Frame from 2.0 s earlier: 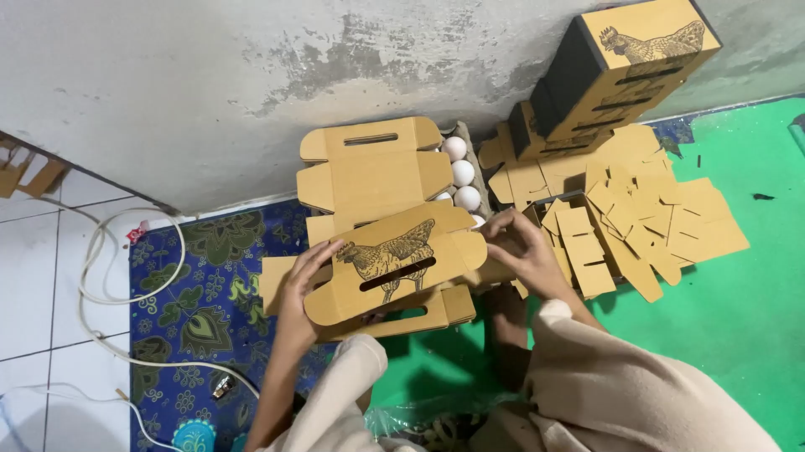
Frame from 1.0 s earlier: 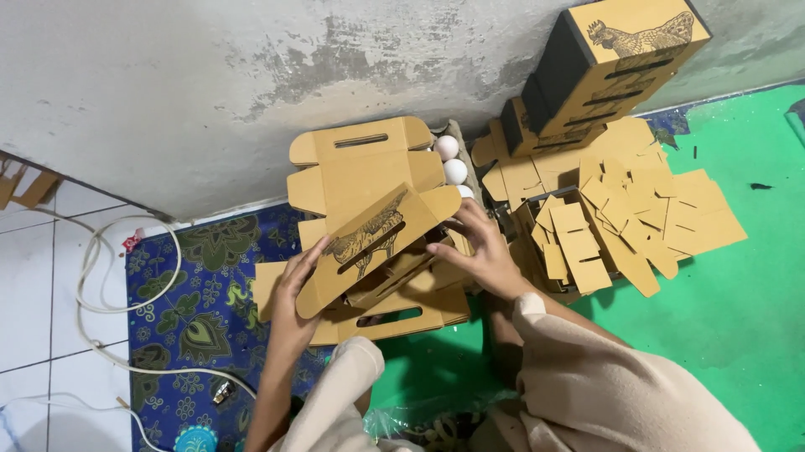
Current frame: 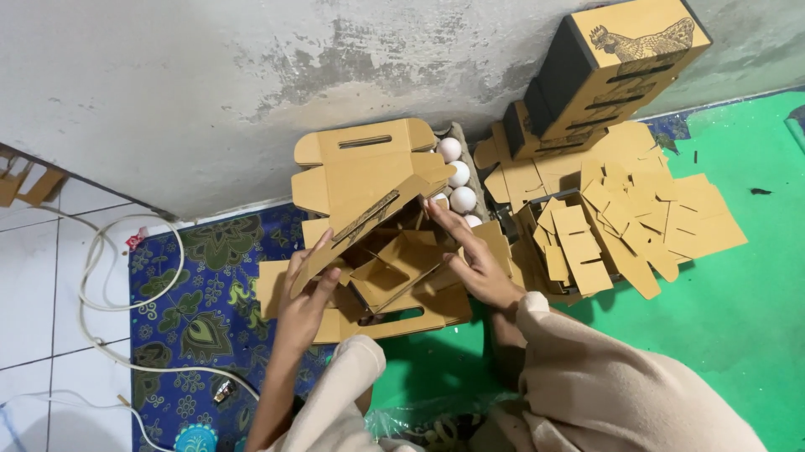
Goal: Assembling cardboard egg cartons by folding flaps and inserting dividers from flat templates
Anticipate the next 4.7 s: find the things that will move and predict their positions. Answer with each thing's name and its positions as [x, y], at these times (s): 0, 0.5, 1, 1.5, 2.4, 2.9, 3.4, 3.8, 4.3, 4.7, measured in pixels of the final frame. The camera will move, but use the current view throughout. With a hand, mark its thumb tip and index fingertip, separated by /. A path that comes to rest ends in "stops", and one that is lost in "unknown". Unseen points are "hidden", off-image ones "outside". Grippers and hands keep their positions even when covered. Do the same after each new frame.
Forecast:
left hand: [337, 265]/[329, 234] [349, 274]/[333, 230] [351, 278]/[335, 232] [352, 280]/[335, 232] [365, 296]/[336, 238] [347, 281]/[325, 228] [355, 296]/[334, 232] [368, 309]/[333, 230] [363, 296]/[338, 241] [352, 281]/[327, 249]
right hand: [441, 252]/[428, 205] [446, 242]/[457, 201] [418, 268]/[417, 255] [420, 265]/[423, 260] [449, 283]/[448, 279] [449, 266]/[444, 200] [436, 274]/[424, 202] [435, 263]/[428, 210] [439, 250]/[432, 216] [440, 261]/[446, 197]

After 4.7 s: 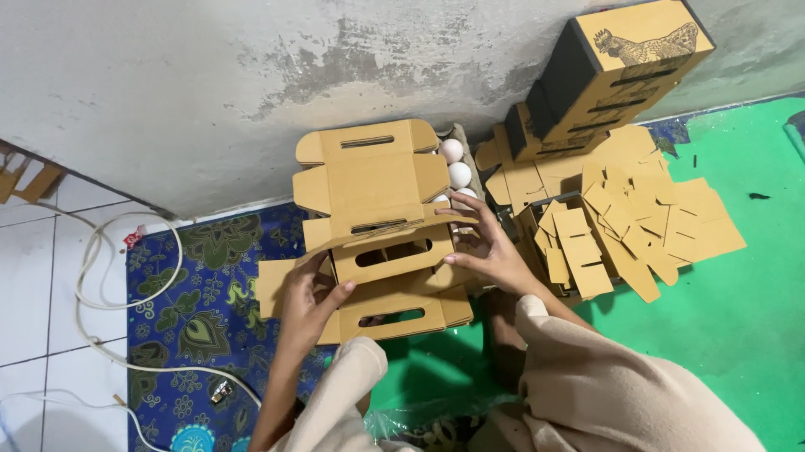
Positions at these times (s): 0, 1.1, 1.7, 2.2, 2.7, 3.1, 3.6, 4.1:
left hand: [354, 280]/[328, 248] [342, 273]/[313, 247] [322, 261]/[311, 238] [327, 265]/[319, 241] [317, 260]/[317, 238] [325, 260]/[319, 235] stops
right hand: [442, 261]/[449, 197] [438, 260]/[441, 201] [431, 262]/[442, 200] [432, 254]/[443, 195] [456, 235]/[443, 201] [449, 232]/[440, 197] [458, 226]/[440, 196] [458, 206]/[438, 202]

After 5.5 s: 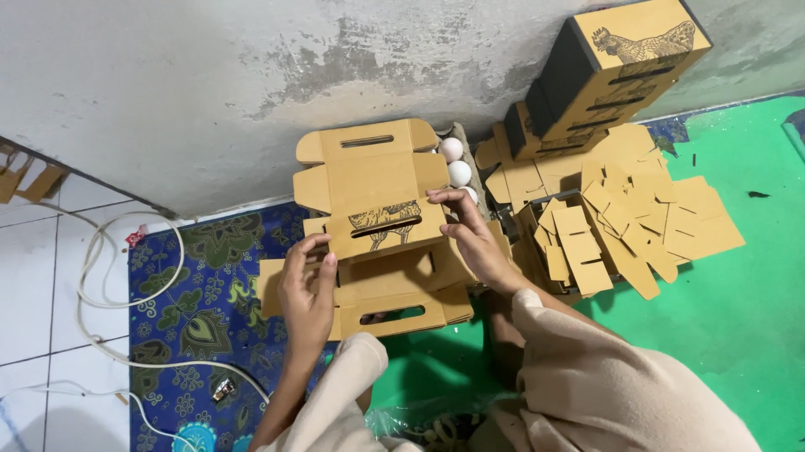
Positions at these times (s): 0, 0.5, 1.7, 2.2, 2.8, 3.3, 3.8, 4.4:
cardboard egg carton with chicken print: [385, 235] [384, 234] [397, 249] [396, 255] [397, 243] [402, 246] [402, 249] [541, 148]
left hand: [330, 255]/[329, 237] [333, 258]/[330, 239] [373, 300]/[332, 248] [375, 302]/[371, 270] [383, 294]/[402, 274] [414, 314]/[412, 292] [384, 296]/[361, 245] [343, 286]/[329, 242]
right hand: [440, 228]/[431, 199] [436, 229]/[428, 199] [443, 270]/[448, 213] [444, 304]/[440, 205] [400, 331]/[407, 208] [420, 330]/[422, 216] [409, 327]/[423, 226] [499, 246]/[569, 152]

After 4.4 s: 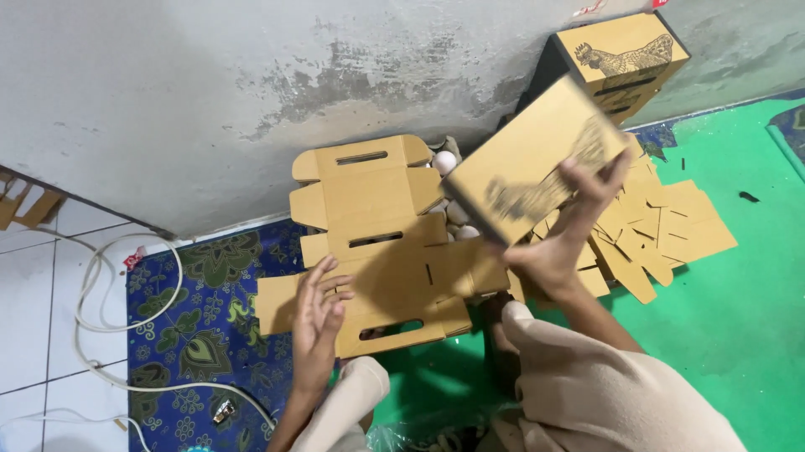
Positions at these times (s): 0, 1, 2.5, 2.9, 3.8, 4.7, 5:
cardboard egg carton with chicken print: [535, 163] [647, 43] stops
flat cardboard carton template: [375, 241] [375, 241] [399, 235] stops
left hand: [343, 303]/[327, 259] [261, 297]/[238, 285] [309, 298]/[295, 272] [334, 289]/[334, 269] [325, 274]/[324, 273] [317, 262]/[328, 294] [319, 265]/[325, 301]
right hand: [497, 261]/[563, 166] [547, 166]/[592, 120] [499, 254]/[505, 216] [483, 261]/[476, 238] [472, 269]/[480, 222] [466, 263]/[483, 234] [476, 237]/[487, 237]

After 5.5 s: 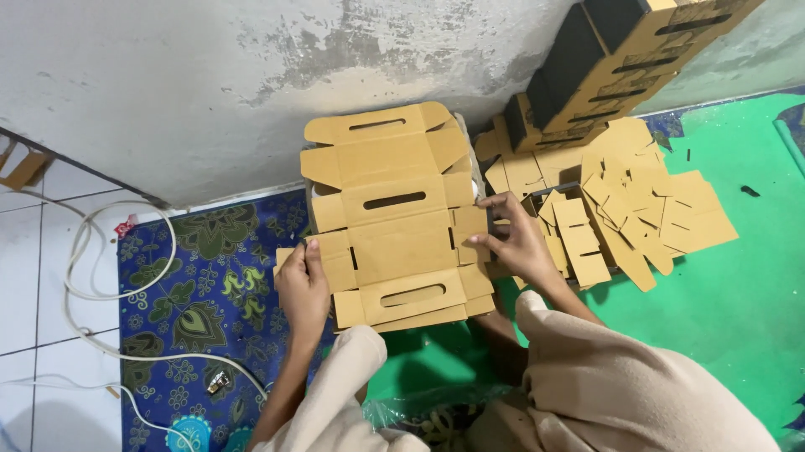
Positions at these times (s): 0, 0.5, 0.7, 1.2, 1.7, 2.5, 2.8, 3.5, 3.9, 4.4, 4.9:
left hand: [309, 240]/[320, 271] [315, 241]/[325, 266] [310, 240]/[322, 259] [313, 242]/[323, 262] [313, 242]/[324, 262] [365, 274]/[325, 217] [306, 273]/[284, 222] [321, 314]/[343, 284] [316, 328]/[350, 301] [321, 294]/[340, 282] [344, 280]/[325, 285]
right hand: [470, 238]/[481, 202] [482, 212]/[483, 208] [463, 249]/[482, 200] [487, 211]/[487, 208] [483, 214]/[488, 209] [459, 261]/[452, 216] [506, 242]/[474, 224] [495, 293]/[473, 258] [477, 291]/[462, 259] [477, 288]/[473, 281] [462, 256]/[468, 240]

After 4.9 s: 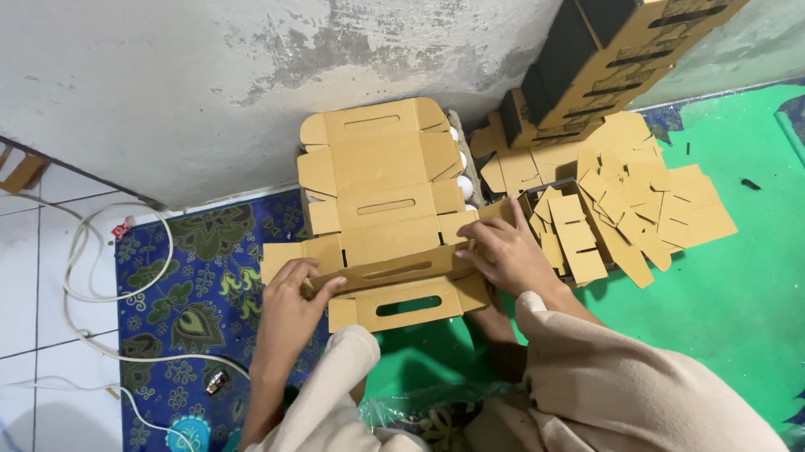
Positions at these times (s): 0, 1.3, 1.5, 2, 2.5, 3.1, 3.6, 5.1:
left hand: [341, 279]/[321, 285] [362, 280]/[345, 243] [397, 293]/[394, 251] [366, 286]/[337, 246] [387, 275]/[399, 250] [358, 275]/[369, 259] [387, 295]/[381, 258] [312, 188]/[296, 167]
right hand: [459, 253]/[465, 237] [431, 273]/[402, 261] [430, 272]/[403, 256] [427, 276]/[400, 254] [427, 278]/[409, 246] [420, 261]/[407, 250] [414, 288]/[403, 255] [408, 304]/[416, 292]

